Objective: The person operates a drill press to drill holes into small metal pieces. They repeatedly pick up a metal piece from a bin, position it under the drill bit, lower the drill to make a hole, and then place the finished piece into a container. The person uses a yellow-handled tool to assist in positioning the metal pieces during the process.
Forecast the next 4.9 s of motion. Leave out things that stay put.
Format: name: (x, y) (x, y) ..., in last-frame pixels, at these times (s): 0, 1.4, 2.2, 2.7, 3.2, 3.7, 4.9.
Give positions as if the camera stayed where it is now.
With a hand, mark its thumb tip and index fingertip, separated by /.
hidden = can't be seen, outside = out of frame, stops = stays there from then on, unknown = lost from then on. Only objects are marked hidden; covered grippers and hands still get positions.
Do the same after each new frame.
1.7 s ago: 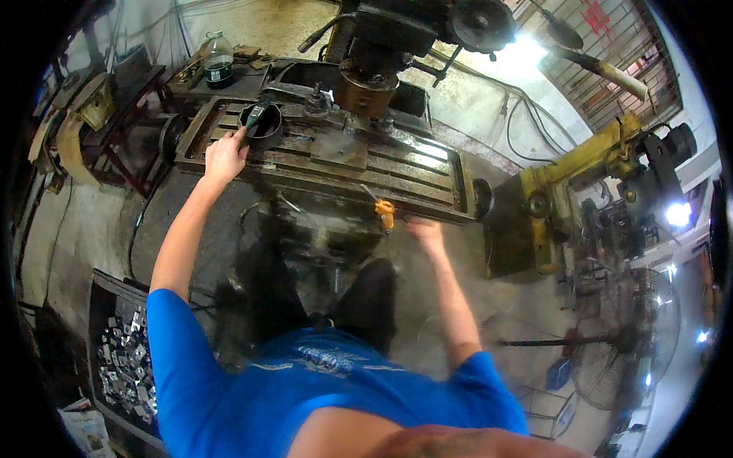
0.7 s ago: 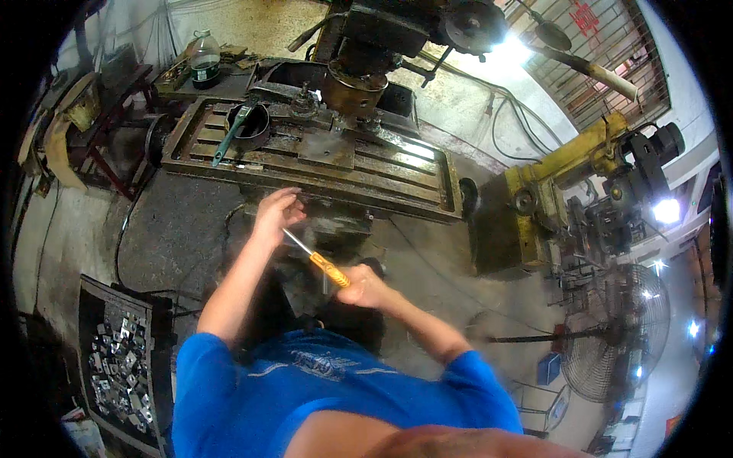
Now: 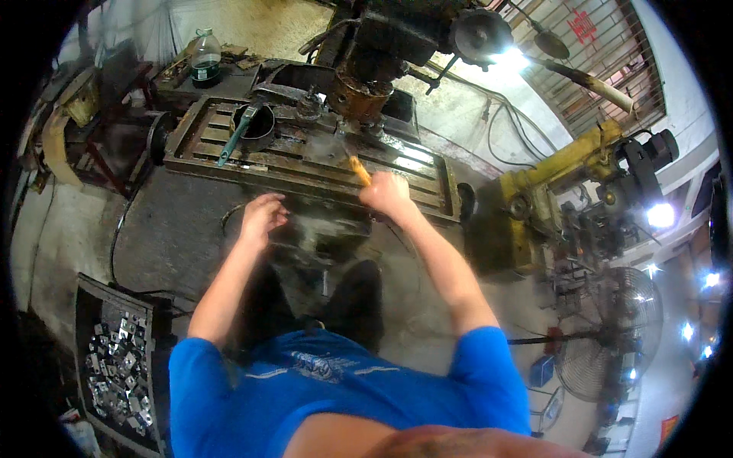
yellow-handled air blow gun: (359, 169) (311, 264) (252, 287) (334, 242) (381, 197) (372, 215) (372, 215)
drill press feed lever with pale grip: (590, 82) (590, 82) (590, 82) (590, 82) (590, 82) (590, 82) (564, 118)
small metal block: hidden (93, 356) (135, 259) (260, 198) (327, 139) (335, 133) (334, 130)
left hand: (277, 203)/(281, 197) (97, 356)/(91, 354) (126, 252)/(130, 251) (258, 192)/(253, 199) (328, 141)/(314, 146) (337, 145)/(320, 143) (335, 137)/(325, 127)
right hand: (368, 192)/(376, 189) (339, 283)/(334, 279) (287, 304)/(285, 291) (356, 269)/(356, 264) (383, 216)/(375, 207) (396, 243)/(393, 235) (601, 161)/(600, 138)

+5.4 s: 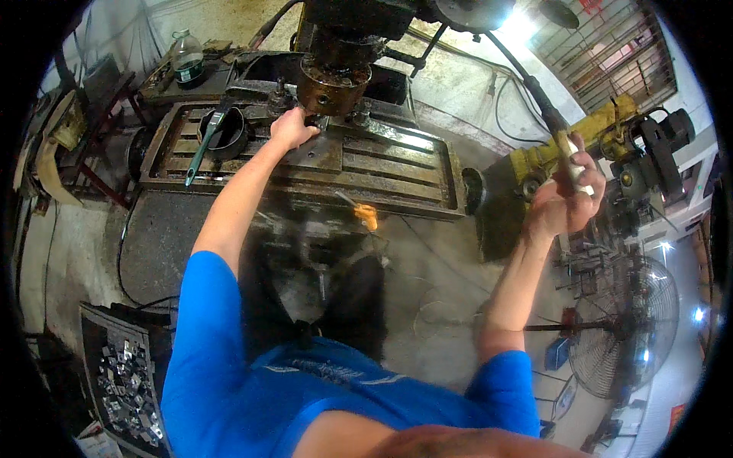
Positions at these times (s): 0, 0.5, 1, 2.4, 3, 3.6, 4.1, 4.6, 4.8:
yellow-handled air blow gun: (364, 214) (364, 214) (364, 214) (364, 214) (364, 214) (364, 214) (374, 214) (279, 304) (250, 277)
drill press feed lever with pale grip: (551, 117) (546, 126) (540, 129) (559, 113) (568, 106) (612, 63) (606, 59) stops
small metal block: hidden hidden hidden (112, 372) (80, 309) (209, 206) (208, 214) (208, 239) (193, 249)
left hand: (316, 132)/(312, 117) (299, 146)/(300, 132) (178, 253)/(178, 235) (113, 380)/(105, 374) (73, 313)/(76, 304) (190, 201)/(197, 197) (193, 208)/(199, 197) (194, 224)/(206, 226) (183, 236)/(192, 234)
right hand: (586, 192)/(577, 177) (572, 197)/(567, 180) (555, 192)/(551, 172) (582, 171)/(578, 149) (606, 162)/(602, 156) (670, 95)/(658, 72) (375, 230)/(372, 226) (315, 304)/(299, 286) (288, 289)/(293, 276)

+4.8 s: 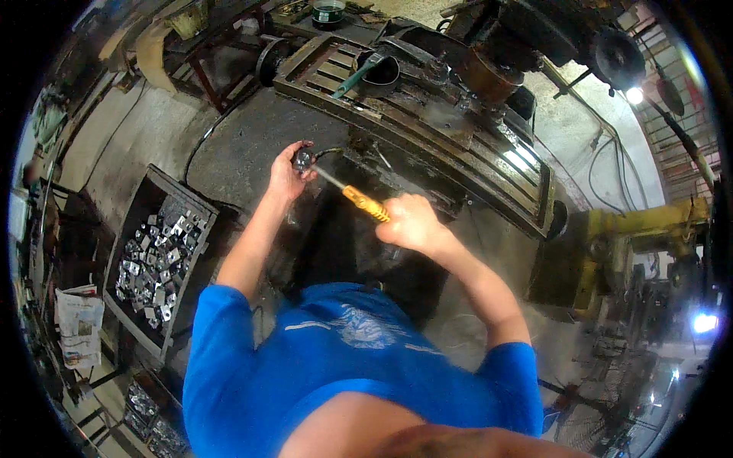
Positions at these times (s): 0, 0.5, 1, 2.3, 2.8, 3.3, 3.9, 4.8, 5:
yellow-handled air blow gun: (361, 200) (373, 197) (475, 128) (480, 183) (506, 196) (464, 189) (469, 198) stops
drill press feed lever with pale grip: (681, 135) (681, 135) (681, 135) (681, 135) hidden hidden hidden (663, 174) (644, 177)
small metal block: (302, 159) (300, 162) (321, 164) (443, 111) (453, 109) (451, 98) (465, 104) (453, 101) (456, 102)
left hand: (298, 143)/(308, 146) (296, 150)/(304, 148) (311, 149)/(319, 143) (432, 118)/(429, 98) (449, 120)/(431, 110) (446, 109)/(430, 93) (457, 112)/(443, 97) (450, 110)/(446, 93) (452, 112)/(449, 95)
right hand: (388, 227)/(395, 219) (396, 230)/(403, 225) (473, 151)/(479, 153) (477, 201)/(476, 201) (498, 200)/(496, 197) (454, 213)/(458, 212) (514, 247)/(515, 234) (682, 232)/(679, 205) (659, 239)/(656, 214)

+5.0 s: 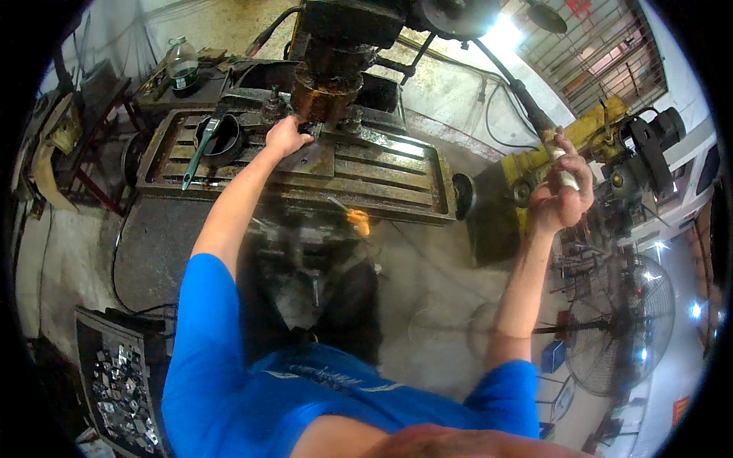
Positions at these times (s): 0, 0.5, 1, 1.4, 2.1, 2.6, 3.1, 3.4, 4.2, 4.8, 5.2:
drill press feed lever with pale grip: (538, 119) (536, 120) (534, 121) (530, 128) (518, 137) (509, 119) (525, 115) (536, 127) (579, 86) (601, 61) (601, 61)
small metal block: hidden hidden hidden hidden hidden hidden (108, 373) (109, 370) (145, 243) (134, 261) (136, 262)
left hand: (311, 140)/(303, 123) (310, 139)/(301, 124) (306, 138)/(300, 121) (247, 195)/(254, 181) (90, 317)/(88, 310) (98, 378)/(91, 370) (110, 378)/(103, 374) (110, 373)/(101, 369) (136, 233)/(142, 237) (127, 255)/(129, 257) (128, 258)/(128, 252)
right hand: (580, 186)/(566, 157) (567, 181)/(559, 160) (565, 185)/(558, 162) (553, 192)/(547, 170) (530, 192)/(525, 178) (537, 184)/(531, 167) (554, 172)/(552, 156) (558, 175)/(555, 159) (630, 115)/(618, 103) (388, 235)/(386, 234) (368, 238)/(367, 237)

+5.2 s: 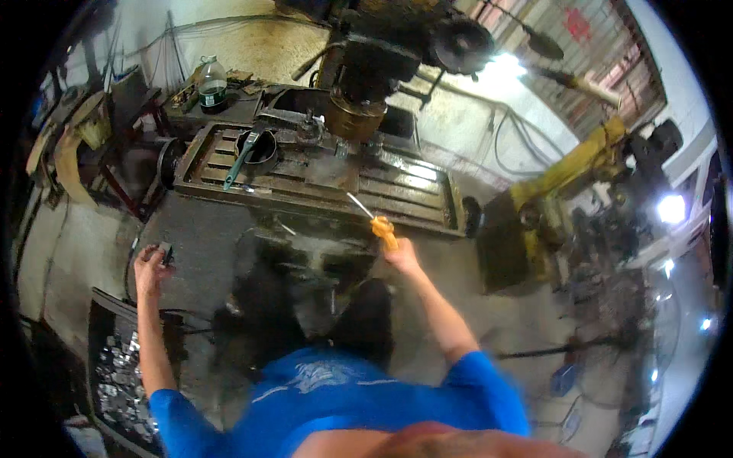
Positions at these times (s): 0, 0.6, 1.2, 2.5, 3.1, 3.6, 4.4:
yellow-handled air blow gun: (383, 229) (367, 190) (363, 235) (392, 212) (379, 233) stops
drill press feed lever with pale grip: (580, 84) (580, 84) (580, 84) (580, 84) (580, 84) (577, 96) (527, 135)
small metal block: (166, 254) (181, 257) (271, 225) (339, 157) (342, 149) (342, 151) (336, 150)
left hand: (159, 249)/(159, 244) (179, 252)/(179, 246) (275, 231)/(269, 206) (339, 167)/(323, 165) (342, 158)/(327, 153) (338, 160)/(333, 145) (330, 158)/(327, 145)
right hand: (387, 252)/(387, 251) (384, 211)/(395, 208) (389, 256)/(394, 253) (394, 230)/(385, 229) (410, 247)/(409, 242) (626, 132)/(618, 107) (552, 193)/(555, 186)

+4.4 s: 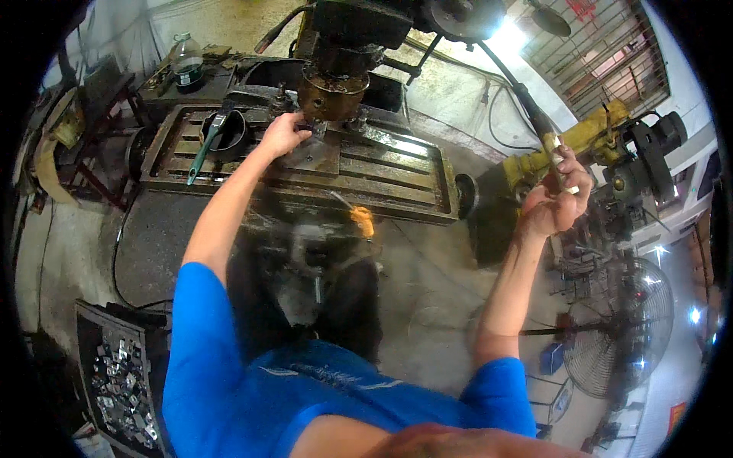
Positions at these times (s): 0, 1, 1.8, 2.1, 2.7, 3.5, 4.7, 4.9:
green-handled brush: (207, 145) (257, 147) (299, 145) (302, 148) (303, 149) (309, 147) (302, 137) (281, 142)
drill press feed lever with pale grip: (541, 123) (542, 127) (533, 130) (526, 131) (512, 136) (527, 132) (588, 70) (595, 63)
left hand: (307, 136)/(305, 121) (246, 155)/(250, 156) (284, 151)/(286, 149) (289, 156)/(290, 154) (289, 159)/(286, 150) (294, 161)/(293, 152) (295, 149)/(293, 140) (270, 156)/(271, 145)
right hand: (562, 192)/(566, 184) (561, 191)/(569, 182) (551, 195)/(551, 194) (541, 198)/(543, 196) (522, 205)/(522, 203) (543, 196)/(541, 193) (643, 95)/(635, 89) (640, 74)/(632, 70)

